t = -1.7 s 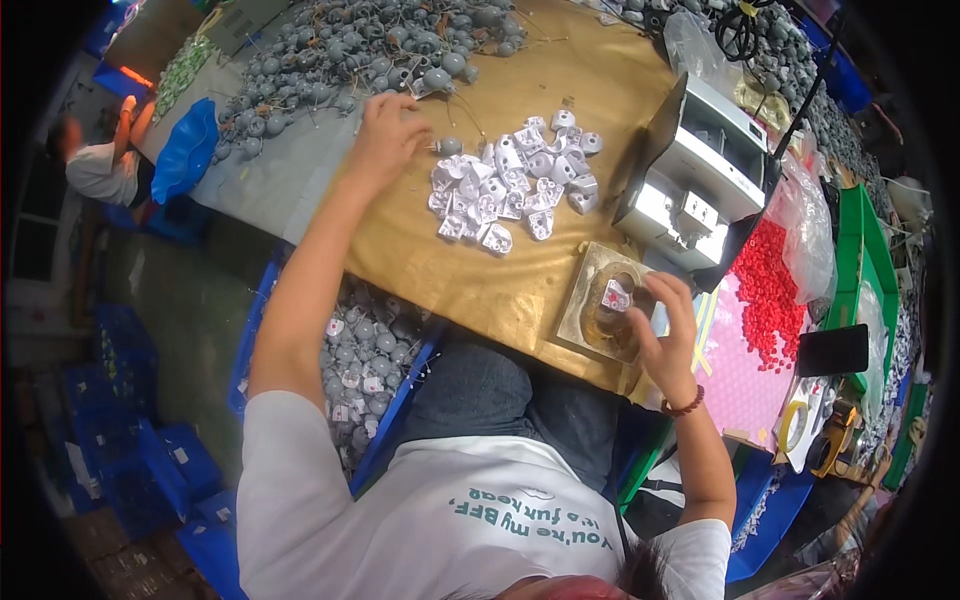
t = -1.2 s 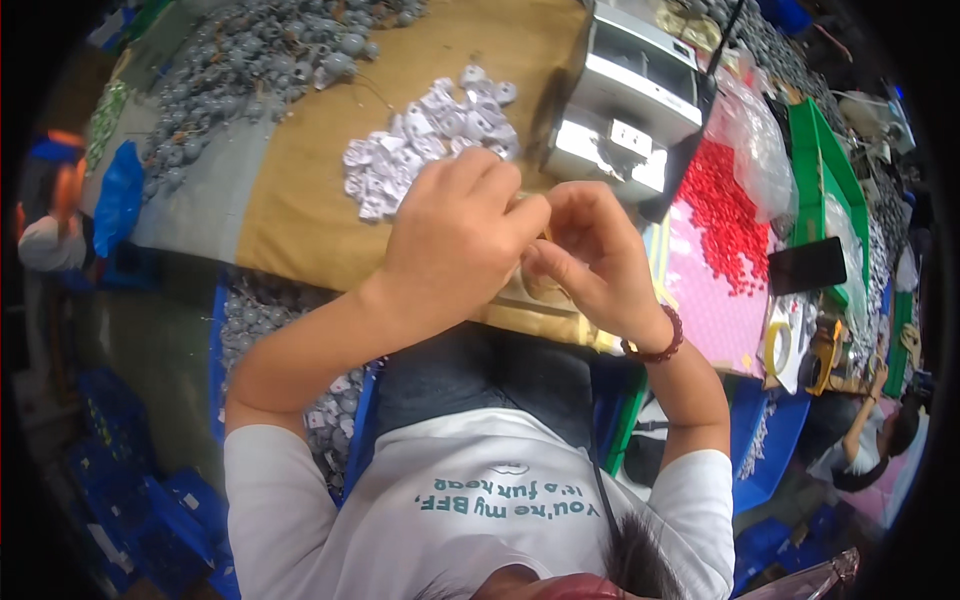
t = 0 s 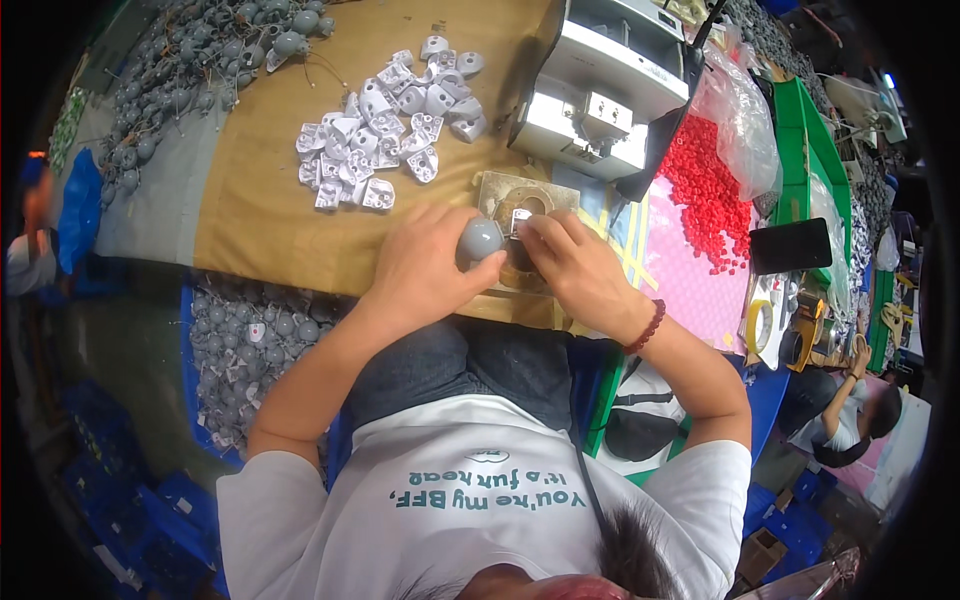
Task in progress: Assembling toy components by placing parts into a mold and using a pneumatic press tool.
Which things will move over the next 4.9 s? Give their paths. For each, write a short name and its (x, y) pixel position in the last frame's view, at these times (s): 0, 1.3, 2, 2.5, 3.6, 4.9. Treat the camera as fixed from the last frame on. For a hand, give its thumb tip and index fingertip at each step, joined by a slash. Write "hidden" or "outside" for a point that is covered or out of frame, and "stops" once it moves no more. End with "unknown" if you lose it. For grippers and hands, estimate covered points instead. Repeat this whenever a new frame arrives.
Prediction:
black electric screwdriver: (663, 135) (663, 135) (663, 135) (702, 121) (686, 129) (671, 120)
grey ball part with cord: (480, 238) (565, 193) (539, 202) (536, 208) hidden (539, 221)
white plastic shell: (521, 222) (529, 225) (532, 228) (535, 230) (532, 229) (536, 239)
left hand: (481, 257)/(477, 216) (502, 261)/(523, 231) (521, 242)/(530, 213) (519, 234)/(529, 208) (523, 234)/(527, 216) (522, 243)/(534, 217)
right hand: (542, 266)/(531, 232) (570, 200)/(558, 187) (527, 223)/(555, 182) (682, 123)/(711, 116) (556, 160)/(582, 159) (551, 207)/(550, 194)

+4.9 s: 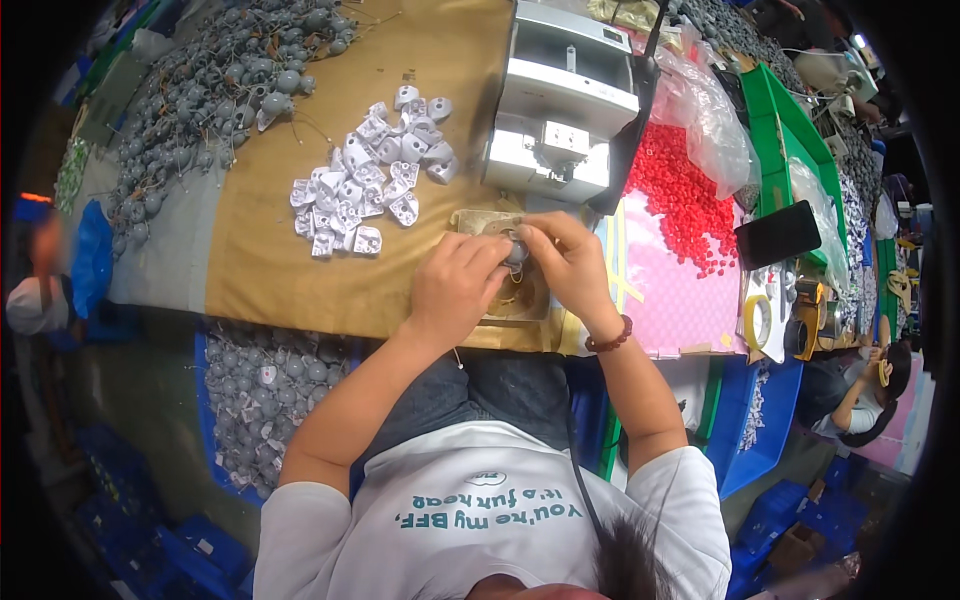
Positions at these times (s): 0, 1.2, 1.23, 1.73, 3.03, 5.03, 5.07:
grey ball part with cord: hidden hidden hidden hidden (471, 257) (574, 227) (575, 224)
white plastic shell: (366, 240) (367, 242) (373, 245) (502, 257) hidden (503, 253) (503, 254)
left hand: (501, 271)/(508, 246) (366, 255)/(369, 232) (375, 256)/(376, 232) (507, 277)/(512, 238) (421, 285)/(499, 243) (484, 295)/(503, 258) (484, 295)/(503, 258)
right hand: (524, 234)/(523, 222) (654, 211)/(651, 199) (656, 211)/(654, 200) (566, 240)/(564, 228) (520, 250)/(507, 196) (577, 215)/(570, 212) (575, 216)/(567, 208)

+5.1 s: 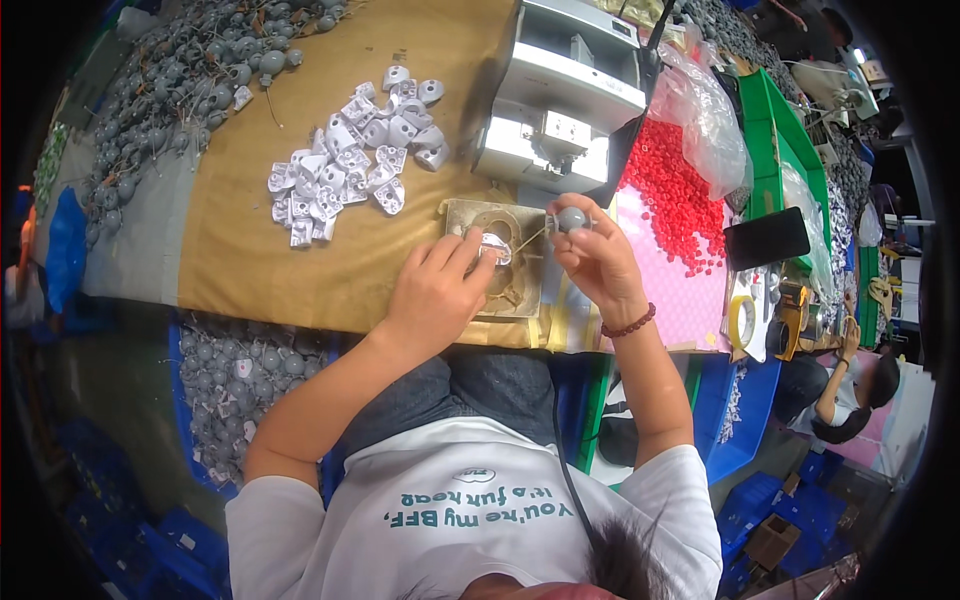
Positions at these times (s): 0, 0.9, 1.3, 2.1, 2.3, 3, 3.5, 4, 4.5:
black electric screwdriver: (627, 135) (627, 135) (736, 153) (640, 120) (634, 137) (642, 192) (649, 162) (628, 138) (628, 138)
grey ball part with cord: (571, 220) (500, 229) (504, 229) (504, 233) (500, 231) (496, 238) (500, 238) (505, 243) (508, 242)
left hand: (472, 290)/(493, 252) (492, 262)/(500, 230) (489, 261)/(497, 232) (494, 262)/(497, 233) (495, 263)/(493, 236) (491, 263)/(492, 235) (493, 259)/(488, 230) (491, 266)/(494, 239) (491, 272)/(497, 242)
right hand: (572, 212)/(563, 203) (590, 182)/(620, 154) (664, 134)/(710, 118) (518, 167)/(551, 142) (513, 184)/(548, 155) (501, 221)/(518, 206) (538, 197)/(575, 156) (530, 227)/(533, 210) (542, 182)/(527, 183)

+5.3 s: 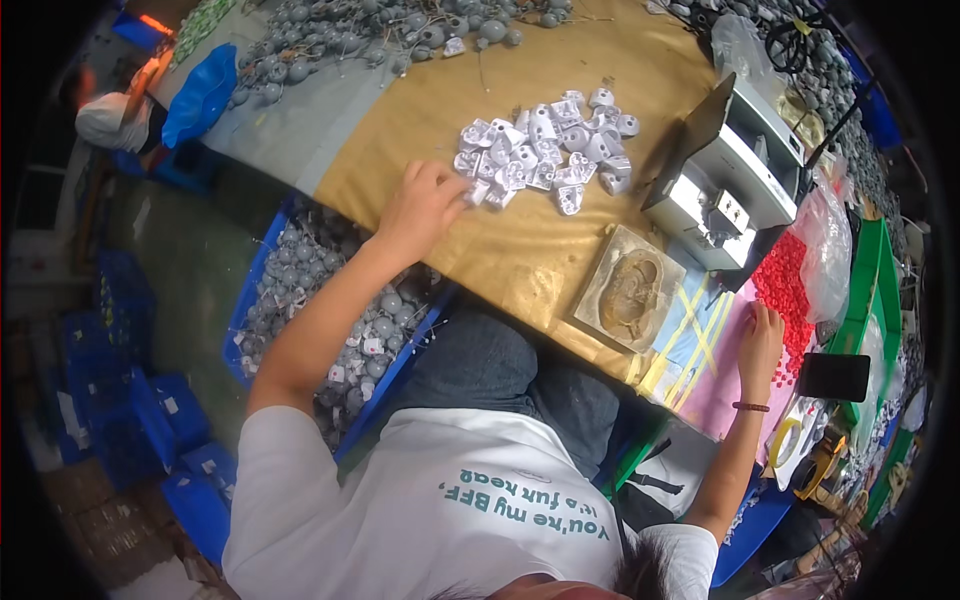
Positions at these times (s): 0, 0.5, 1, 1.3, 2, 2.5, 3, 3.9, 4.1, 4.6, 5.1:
grey ball part with cord: hidden hidden hidden hidden hidden (606, 289) (585, 325) (661, 323) (676, 322) (706, 292) (648, 276)
white plastic shell: (475, 192) (509, 220) (579, 253) (637, 284) (641, 280) (641, 280) (641, 280) (643, 275) (642, 281) stops
left hand: (461, 210)/(471, 186) (484, 226)/(496, 205) (582, 276)/(586, 247) (636, 303)/(646, 264) (480, 16)/(482, 11) (667, 238)/(646, 259) (591, 341)/(608, 314) (592, 316)/(628, 288) (608, 310)/(637, 282) (606, 308)/(636, 285) (607, 306)/(628, 290)
right hand: (757, 322)/(759, 307) (764, 327)/(767, 318) (706, 323)/(712, 316) (655, 302)/(666, 297) (652, 308)/(666, 284) (673, 278)/(690, 233) (642, 313)/(639, 288) (643, 329)/(640, 301) (686, 324)/(685, 293) (690, 302)/(706, 280) (639, 290)/(658, 277)

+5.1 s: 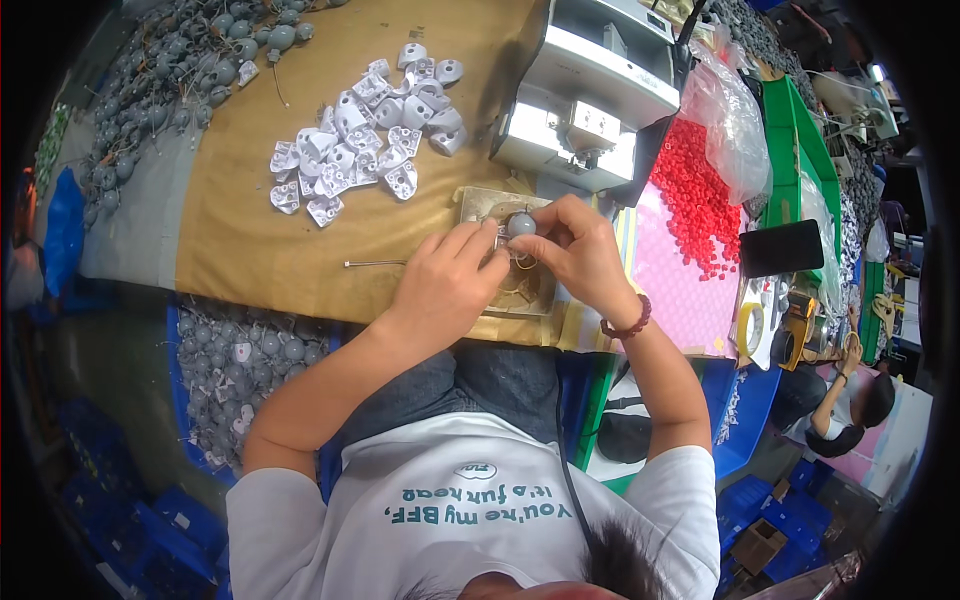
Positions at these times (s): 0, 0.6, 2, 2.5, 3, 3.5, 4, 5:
black electric screwdriver: (654, 141) (658, 130) (679, 162) (671, 217) (711, 154) (657, 137) stops
grey ball part with cord: (521, 226) (524, 224) (516, 229) (517, 226) (518, 224) (526, 236) (335, 382) hidden
white plastic shell: (501, 242) (522, 248) (518, 249) (517, 249) (516, 248) (521, 255) (323, 401) hidden
left hand: (485, 278)/(500, 253) (506, 256)/(517, 223) (507, 255)/(513, 223) (504, 253)/(510, 225) (506, 253)/(506, 220) (505, 260)/(518, 231) (336, 365)/(353, 332) (461, 181)/(457, 148)
right hand: (515, 246)/(533, 223) (648, 129)/(670, 112) (539, 193)/(560, 191) (521, 223)/(537, 212) (657, 152)/(674, 138) (532, 198)/(530, 182) (659, 204)/(658, 188) (683, 203)/(682, 186)

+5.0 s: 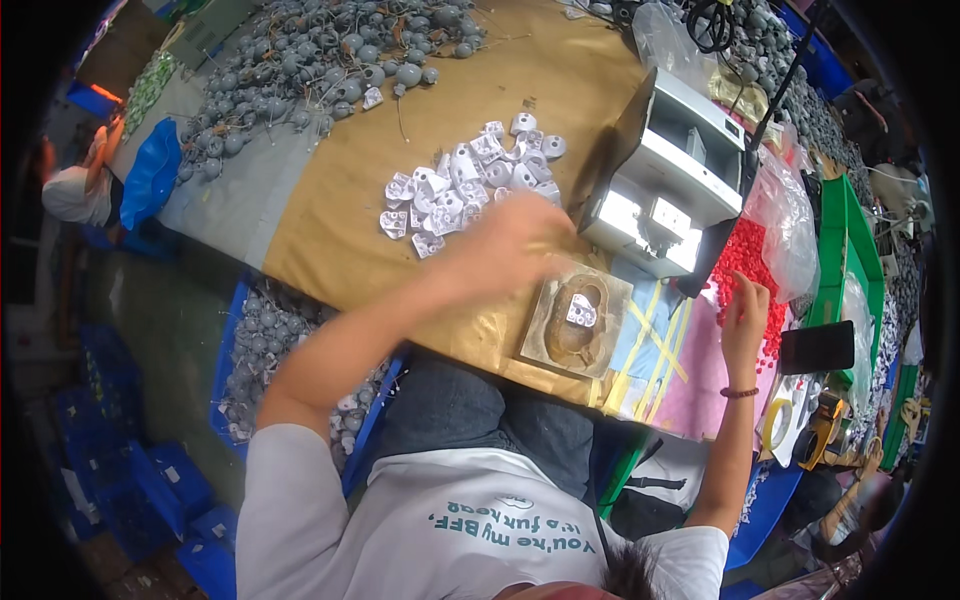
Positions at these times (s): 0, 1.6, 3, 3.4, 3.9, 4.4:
grey ball part with cord: hidden (560, 280) (639, 352) (653, 299) (613, 312) (596, 296)
left hand: (551, 250)/(552, 220) (532, 310)/(567, 214) (549, 340)/(579, 312) (551, 337)/(579, 312) (550, 340)/(576, 315) (571, 324)/(583, 301)
right hand: (734, 297)/(736, 280) (604, 310)/(628, 268) (635, 357)/(637, 325) (638, 309)/(653, 292) (608, 332)/(604, 288) (588, 312)/(602, 267)

